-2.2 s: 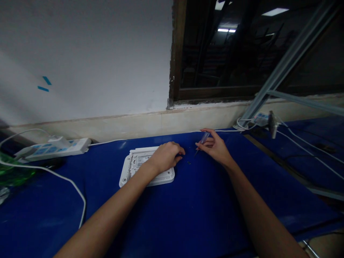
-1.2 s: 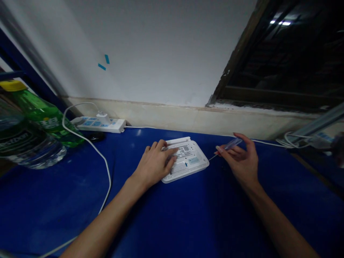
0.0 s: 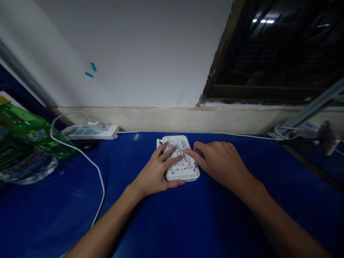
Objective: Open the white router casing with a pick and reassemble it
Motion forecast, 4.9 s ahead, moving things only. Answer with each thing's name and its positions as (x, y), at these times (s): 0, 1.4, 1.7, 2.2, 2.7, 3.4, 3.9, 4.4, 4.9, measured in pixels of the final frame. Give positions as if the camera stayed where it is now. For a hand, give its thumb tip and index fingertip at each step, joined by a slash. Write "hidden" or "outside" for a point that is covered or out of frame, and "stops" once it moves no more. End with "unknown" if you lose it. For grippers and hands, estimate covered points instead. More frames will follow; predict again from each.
small screwdriver with translucent purple handle: (197, 163) (196, 160) (203, 167) (200, 161) (198, 159) (201, 163) stops
right hand: (188, 151)/(198, 152) (191, 163)/(188, 161) (197, 163)/(184, 148) (194, 161)/(188, 146) (194, 164)/(188, 147) (191, 162)/(189, 156) (195, 162)/(189, 152) (195, 161)/(189, 144) (195, 160)/(186, 147)

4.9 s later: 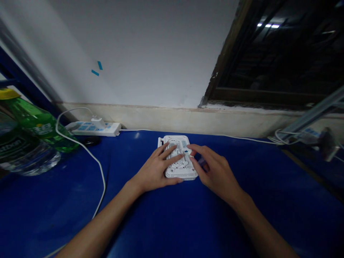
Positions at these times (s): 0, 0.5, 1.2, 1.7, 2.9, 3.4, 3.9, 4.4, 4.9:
small screwdriver with translucent purple handle: (201, 163) (199, 163) (199, 164) (201, 164) (198, 162) (201, 159) (218, 150) (238, 147) (240, 148)
metal screwdriver shaft with red collar: hidden hidden hidden hidden hidden hidden (204, 159) (229, 154) (230, 155)
right hand: (195, 160)/(187, 146) (194, 163)/(185, 148) (193, 161)/(186, 148) (196, 161)/(187, 147) (194, 167)/(187, 150) (196, 163)/(194, 146) (206, 151)/(215, 132) (229, 146)/(234, 132) (232, 147)/(237, 134)

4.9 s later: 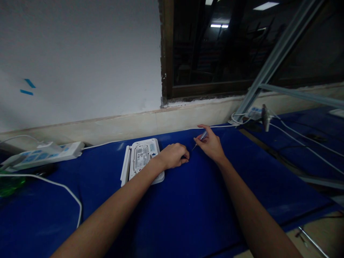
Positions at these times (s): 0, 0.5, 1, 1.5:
small screwdriver with translucent purple handle: (201, 138) (201, 138) (199, 139) (186, 140)
metal screwdriver shaft with red collar: (195, 147) (194, 147) (193, 148) (179, 154)
left hand: (186, 160)/(189, 161) (181, 160)/(189, 160) (180, 159)/(189, 160) (150, 197)/(161, 163)
right hand: (194, 139)/(197, 126) (194, 139)/(196, 126) (192, 140)/(195, 127) (174, 144)/(186, 130)

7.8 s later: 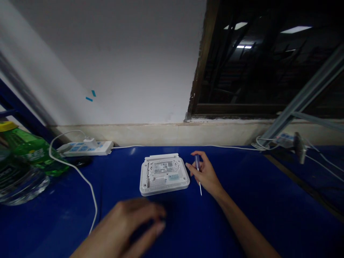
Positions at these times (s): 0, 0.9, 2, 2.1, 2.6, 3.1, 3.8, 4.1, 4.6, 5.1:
small screwdriver with translucent purple handle: (198, 167) (185, 154) (184, 167) (186, 166) (190, 170) (190, 168) (188, 171) (185, 172) (182, 174) (200, 165)
metal screwdriver shaft with red collar: (200, 188) (177, 162) (154, 148) (155, 148) (169, 161) (172, 163) (170, 170) (170, 172) (180, 168) (188, 165)
left hand: (155, 231)/(171, 219) (170, 168)/(173, 171) (160, 151)/(164, 152) (158, 153)/(163, 152) (165, 166)/(172, 162) (164, 166)/(171, 161) (170, 172)/(175, 167) (173, 172)/(172, 159) (174, 171)/(169, 155) (174, 189)/(170, 162)
right hand: (186, 163)/(192, 156) (185, 143)/(191, 146) (177, 169)/(173, 166) (179, 165)/(175, 163) (182, 173)/(177, 169) (180, 169)/(177, 165) (179, 175)/(176, 170) (178, 176)/(177, 169) (173, 177)/(171, 172) (192, 166)/(191, 166)

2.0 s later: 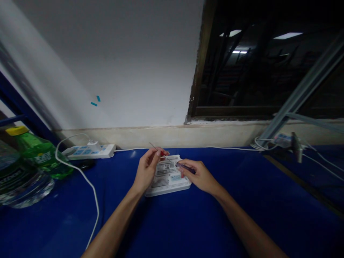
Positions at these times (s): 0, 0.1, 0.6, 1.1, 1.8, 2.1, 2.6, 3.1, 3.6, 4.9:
small screwdriver with translucent purple handle: (185, 167) (188, 166) (192, 169) (191, 168) (189, 171) (187, 172) (184, 174) (201, 164) (208, 171) (207, 176)
metal screwdriver shaft with red collar: (156, 149) (158, 149) (171, 162) (174, 164) (172, 170) (172, 171) (181, 168) (190, 165) (196, 175) (194, 177)
left hand: (162, 152)/(166, 153) (161, 153)/(165, 152) (167, 167)/(173, 162) (167, 166)/(172, 162) (172, 172)/(177, 167) (175, 172)/(174, 159) (176, 171)/(171, 156) (177, 188)/(172, 163) (172, 188)/(172, 163) (174, 194)/(174, 159)
right hand: (179, 168)/(175, 166) (181, 165)/(177, 163) (184, 172)/(179, 169) (182, 169)/(179, 166) (181, 175)/(178, 171) (180, 176)/(179, 169) (175, 176)/(173, 172) (194, 166)/(192, 166) (202, 174)/(201, 175) (200, 179)/(197, 180)

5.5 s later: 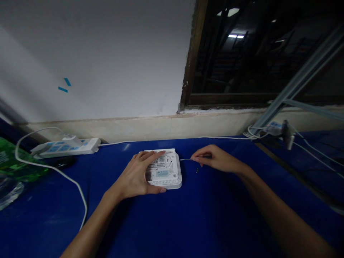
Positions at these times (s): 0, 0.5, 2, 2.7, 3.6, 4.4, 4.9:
white router: (159, 170) (157, 179) (156, 167) (151, 160) (157, 162) (158, 164) (161, 164)
small screwdriver with translucent purple handle: (199, 157) (193, 159) (198, 158) (186, 162) (187, 165) (187, 175) (186, 186)
metal screwdriver shaft with red collar: (186, 159) (183, 163) (185, 157) (173, 165) (177, 170) (177, 175) (178, 182)
left hand: (163, 192)/(164, 153) (166, 181)/(163, 151) (149, 200)/(158, 156) (164, 180)/(153, 151) (168, 185)/(157, 153) (167, 187)/(158, 153) (170, 191)/(162, 151)
right hand: (193, 160)/(190, 162) (189, 161)/(186, 163) (192, 161)/(189, 159) (180, 164)/(176, 165) (186, 166)/(181, 170) (187, 176)/(187, 181) (184, 186)/(181, 187)

